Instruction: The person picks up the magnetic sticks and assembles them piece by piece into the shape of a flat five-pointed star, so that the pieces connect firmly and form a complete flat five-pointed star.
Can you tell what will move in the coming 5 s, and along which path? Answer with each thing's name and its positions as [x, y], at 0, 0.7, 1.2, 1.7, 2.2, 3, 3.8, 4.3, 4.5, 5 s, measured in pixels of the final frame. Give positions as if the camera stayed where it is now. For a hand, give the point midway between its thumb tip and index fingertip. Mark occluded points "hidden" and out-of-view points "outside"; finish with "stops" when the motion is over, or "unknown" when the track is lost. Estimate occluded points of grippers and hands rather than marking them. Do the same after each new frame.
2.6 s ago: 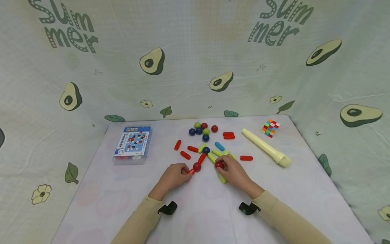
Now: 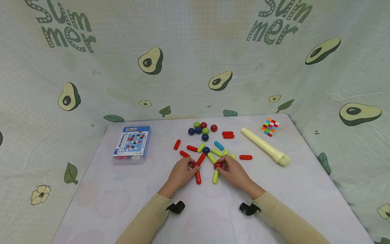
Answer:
dark blue magnetic ball: [205, 138] [205, 138] [205, 138] [204, 137] [205, 138] [209, 141] [207, 170] [203, 185] [202, 186] [201, 187]
right hand: [219, 168] [219, 164] [214, 142] [206, 139] [205, 139] [209, 141] [207, 173] [203, 189] stops

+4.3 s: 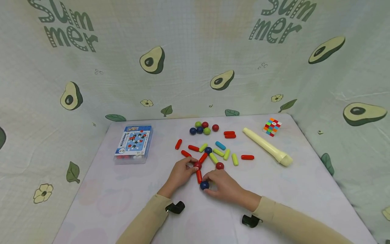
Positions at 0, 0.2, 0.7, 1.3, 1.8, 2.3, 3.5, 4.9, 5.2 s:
left hand: [199, 167] [199, 167] [199, 167] [199, 167] [199, 167] [199, 166] [196, 161] [193, 130] [194, 131]
right hand: [204, 189] [203, 190] [202, 191] [203, 189] [215, 172] [219, 167] stops

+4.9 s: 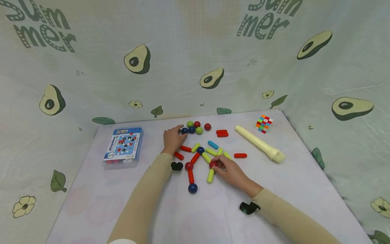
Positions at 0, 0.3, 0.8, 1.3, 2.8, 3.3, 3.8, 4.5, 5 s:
lime green magnetic stick: [211, 176] [211, 176] [211, 176] [211, 176] [211, 176] [211, 176] [211, 176] [213, 169] [214, 167]
dark blue magnetic ball: [185, 131] [184, 131] [183, 136] [188, 145] [206, 186] [206, 185] [207, 185] [212, 184] [214, 181]
left hand: [185, 130] [185, 132] [184, 137] [190, 146] [208, 189] [208, 189] [201, 187] stops
right hand: [213, 167] [213, 167] [213, 167] [214, 167] [214, 167] [214, 167] [213, 175] [210, 189] [211, 187]

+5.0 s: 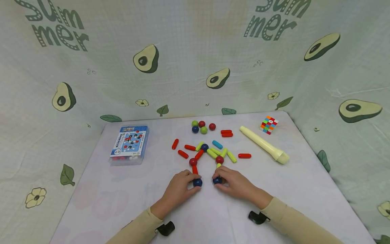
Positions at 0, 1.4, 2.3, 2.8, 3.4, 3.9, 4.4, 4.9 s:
lime green magnetic stick: [224, 152] hidden hidden [217, 166] [209, 182] stops
left hand: [202, 186] [201, 185] [201, 185] [201, 185] [200, 185] [201, 186] [193, 171] [195, 163]
right hand: [215, 185] [224, 159] [229, 149] [214, 170] [207, 186] [207, 185] [222, 162] [221, 160]

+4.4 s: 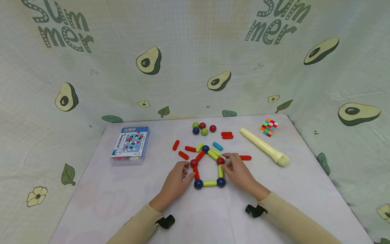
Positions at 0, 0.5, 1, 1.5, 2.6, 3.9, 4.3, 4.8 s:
left hand: [194, 172] [196, 164] [194, 165] [194, 164] [193, 164] [205, 175] [207, 187] [215, 188]
right hand: [223, 163] [221, 161] [220, 163] [221, 163] [223, 159] [246, 165] [245, 165] [239, 171]

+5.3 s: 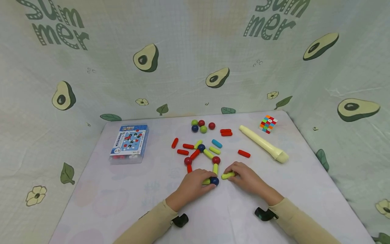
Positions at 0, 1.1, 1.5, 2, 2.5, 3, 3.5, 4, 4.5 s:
red magnetic stick: [244, 153] [244, 153] [244, 153] [244, 153] [234, 161] [224, 164] stops
right hand: [228, 179] [225, 180] [226, 175] [245, 155] [234, 164] [226, 167] [226, 167] stops

